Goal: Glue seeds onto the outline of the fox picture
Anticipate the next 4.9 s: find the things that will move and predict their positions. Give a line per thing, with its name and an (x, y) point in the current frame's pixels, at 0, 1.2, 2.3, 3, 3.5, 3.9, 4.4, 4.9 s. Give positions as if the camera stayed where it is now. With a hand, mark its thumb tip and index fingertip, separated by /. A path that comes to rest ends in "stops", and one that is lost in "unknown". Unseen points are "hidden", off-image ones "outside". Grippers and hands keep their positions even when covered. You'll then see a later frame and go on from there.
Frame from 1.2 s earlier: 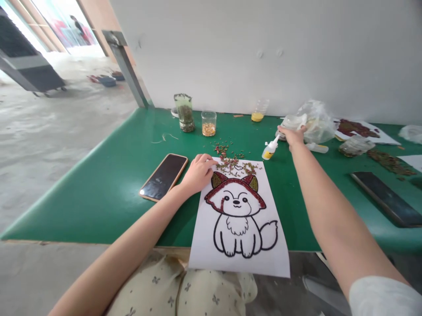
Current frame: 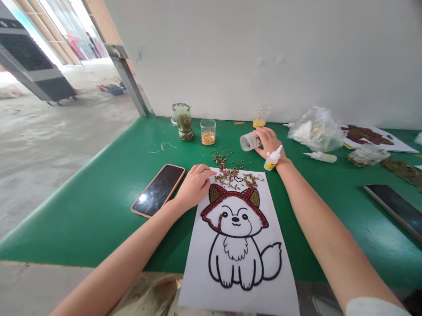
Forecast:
clear plastic seed jar: (250, 141) (282, 133) (282, 133) (282, 133) (279, 135) (253, 141) (250, 142) (249, 142)
green container of seeds: (183, 122) (184, 123) (334, 157) (330, 151) stops
left hand: (207, 178)/(217, 175) (194, 129)/(178, 114) (199, 151)/(198, 146) (199, 169)/(205, 168) (201, 173)/(211, 170) stops
right hand: (257, 146)/(253, 132) (282, 140)/(296, 135) (324, 152)/(336, 152) (280, 139)/(296, 126) (271, 138)/(282, 134) (255, 148)/(258, 134) (259, 147)/(252, 136) (259, 146)/(251, 136)

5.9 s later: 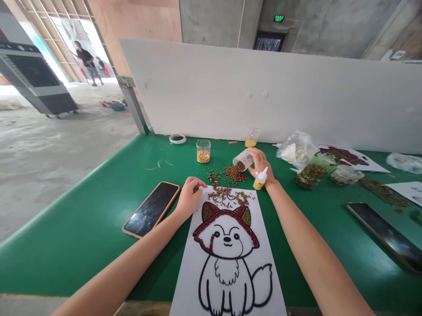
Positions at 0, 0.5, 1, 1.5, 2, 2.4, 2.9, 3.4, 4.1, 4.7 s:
clear plastic seed jar: (243, 161) (261, 154) stops
small white glue bottle with yellow label: (260, 179) (260, 179) (260, 179) (260, 179) (260, 179) (261, 180) (270, 175) (266, 176) (267, 179) (274, 176)
left hand: (199, 192)/(206, 189) (198, 191)/(206, 189) (198, 191)/(206, 188) (196, 188)/(202, 187) (197, 185)/(202, 186) (197, 186)/(201, 187) (197, 186)/(202, 187) (192, 195)/(198, 197) (193, 189)/(199, 191) (195, 184)/(200, 188)
right hand: (250, 165)/(246, 154) (254, 160)/(265, 153) (259, 160)/(269, 154) (268, 169)/(275, 165) (265, 184)/(266, 174) (254, 184)/(257, 177) (263, 180)/(268, 176) (259, 181)/(263, 177) (262, 182)/(264, 180) (271, 180)/(271, 177)

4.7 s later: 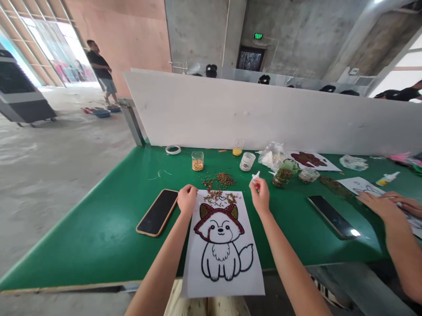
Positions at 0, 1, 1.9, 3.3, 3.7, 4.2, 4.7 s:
right hand: (253, 183)/(253, 181) (234, 182)/(230, 181) (232, 185)/(231, 187) (217, 221)/(217, 223) stops

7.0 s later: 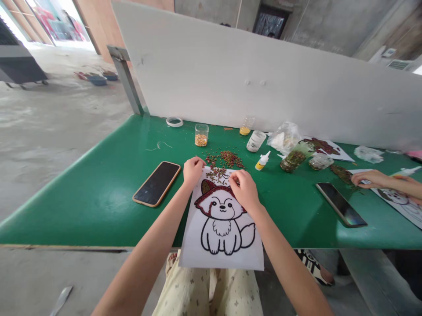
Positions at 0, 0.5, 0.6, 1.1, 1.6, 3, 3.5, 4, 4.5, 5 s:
right hand: (233, 179)/(231, 183) (235, 166)/(226, 163) (236, 166)/(227, 164) (238, 165)/(228, 163) (238, 165)/(229, 165) (225, 175)/(224, 178) (219, 197)/(218, 198) (222, 196)/(220, 198) (221, 196)/(218, 200) (221, 191)/(220, 193)

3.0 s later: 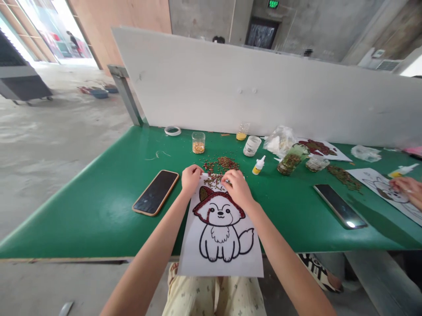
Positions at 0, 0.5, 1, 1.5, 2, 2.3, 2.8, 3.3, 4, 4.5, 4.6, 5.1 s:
right hand: (223, 181)/(222, 183) (217, 203)/(216, 204) (220, 202)/(219, 204) (219, 202)/(217, 206) (219, 197)/(218, 199) (220, 205)/(219, 206) (217, 205)/(217, 207) (213, 205)/(214, 208) (212, 204)/(212, 209) (214, 201)/(214, 205) (214, 202)/(214, 205) (213, 205)/(212, 209)

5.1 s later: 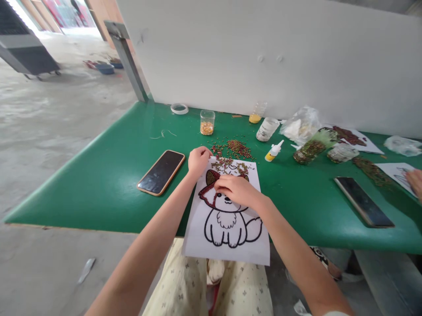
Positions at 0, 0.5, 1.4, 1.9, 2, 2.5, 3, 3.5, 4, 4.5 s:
right hand: (219, 189)/(218, 194) (231, 170)/(225, 173) (249, 167)/(237, 154) (250, 166)/(239, 156) (252, 166)/(240, 157) (249, 156)/(247, 157) (243, 157)/(243, 158) (223, 188)/(224, 191) (224, 190)/(225, 195) (224, 191)/(223, 195)

